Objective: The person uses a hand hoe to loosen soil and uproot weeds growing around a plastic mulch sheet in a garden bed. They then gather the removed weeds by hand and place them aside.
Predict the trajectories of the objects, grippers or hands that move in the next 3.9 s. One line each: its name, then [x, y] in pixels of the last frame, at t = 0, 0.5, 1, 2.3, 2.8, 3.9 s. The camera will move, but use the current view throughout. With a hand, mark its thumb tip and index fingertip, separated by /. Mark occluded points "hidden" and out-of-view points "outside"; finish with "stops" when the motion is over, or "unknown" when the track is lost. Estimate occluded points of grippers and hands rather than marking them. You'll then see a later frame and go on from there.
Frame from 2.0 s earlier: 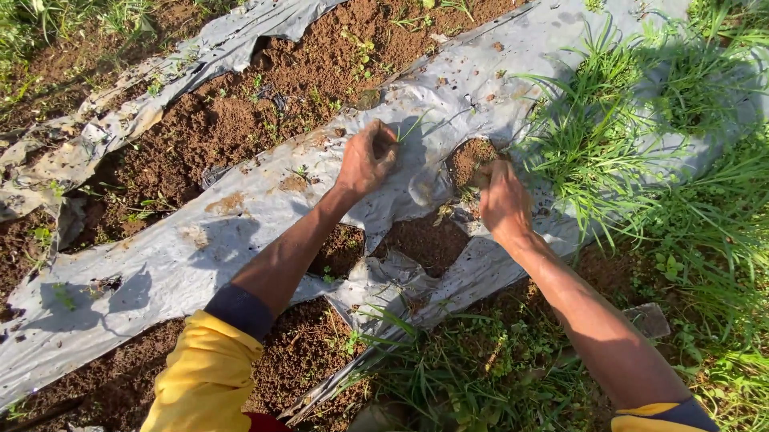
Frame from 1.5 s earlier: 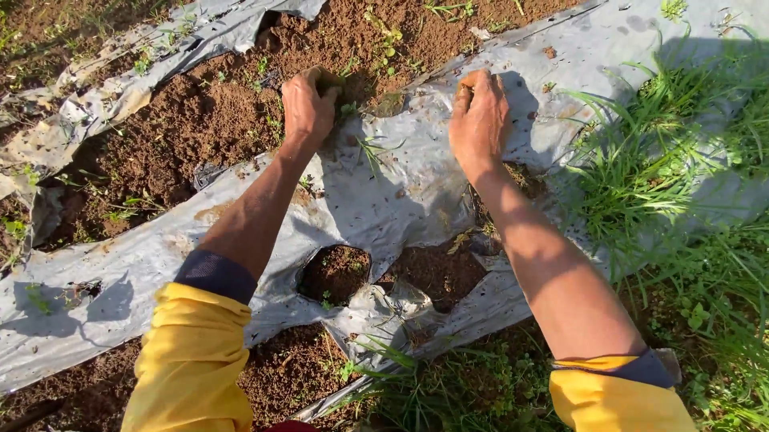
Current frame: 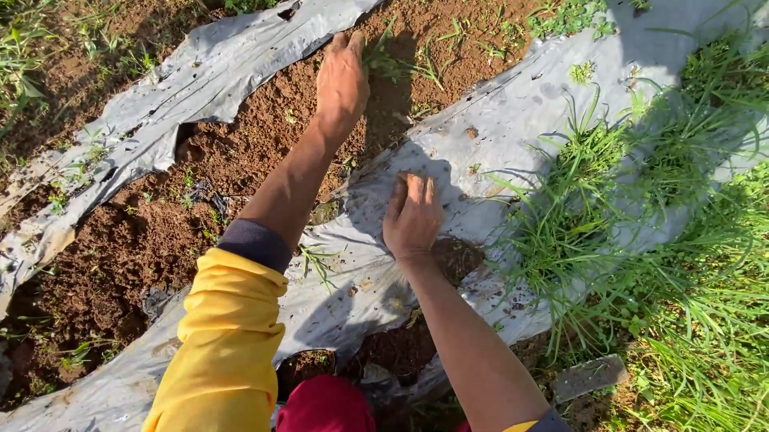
bunch of pulled weeds: [379, 58] [443, 58] [471, 29] [514, 26] [476, 24] [470, 23]
left hand: [352, 62]/[362, 36] [438, 76]/[422, 35] [466, 43]/[445, 25] [509, 50]/[514, 6] [484, 39]/[475, 19] [478, 35]/[476, 14]

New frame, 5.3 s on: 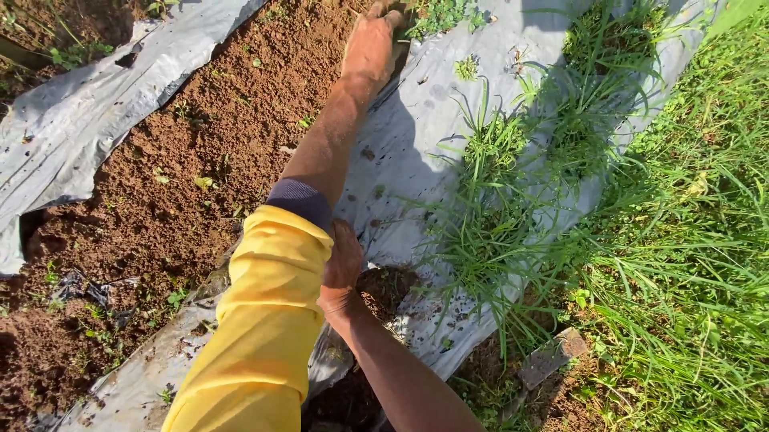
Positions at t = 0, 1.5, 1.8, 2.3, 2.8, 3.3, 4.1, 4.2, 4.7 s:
bunch of pulled weeds: [406, 17] [315, 121] [285, 91] [320, 99] [258, 118] [219, 162] [184, 261] [194, 276] [200, 272]
left hand: [368, 45]/[398, 18] [309, 136]/[309, 127] [282, 114]/[282, 98] [319, 122]/[310, 98] [250, 134]/[249, 128] [215, 206]/[201, 184] [161, 289]/[165, 275] [170, 301]/[173, 290] [184, 295]/[183, 289]
right hand: [314, 232]/[321, 223] [313, 239]/[332, 218] [306, 241]/[315, 230] [306, 236]/[317, 228] [303, 242]/[308, 232] [304, 238]/[303, 231] [297, 246]/[295, 241] [294, 247]/[291, 243] [290, 250]/[287, 245]

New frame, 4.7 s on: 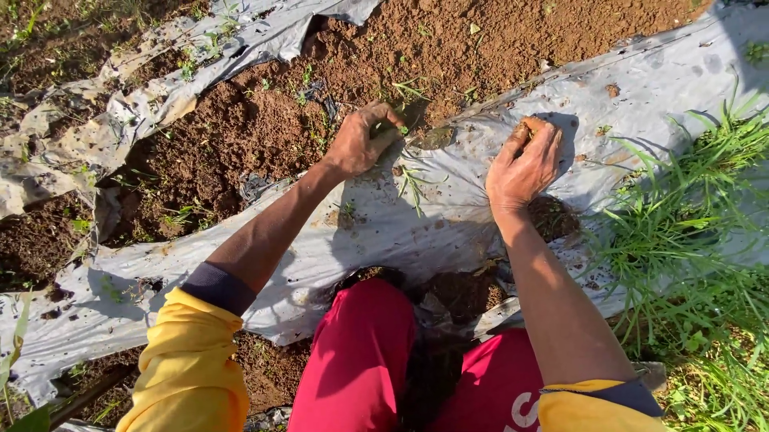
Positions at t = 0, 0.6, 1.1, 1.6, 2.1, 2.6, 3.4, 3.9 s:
bunch of pulled weeds: [388, 126] [359, 117] [406, 65] [360, 86] [408, 45] [399, 165] [589, 425] [559, 400]
left hand: [398, 128]/[401, 123] [359, 124]/[356, 109] [399, 61]/[404, 61] [361, 97]/[362, 78] [413, 57]/[401, 45] [402, 140]/[402, 136] outside/[617, 421] [546, 259]/[551, 241]
right hand: [529, 125]/[525, 120] [527, 125]/[523, 121] [526, 123]/[525, 118] [527, 123]/[526, 119] [528, 123]/[524, 119] [534, 124]/[529, 121] outside [542, 407]/[564, 409]

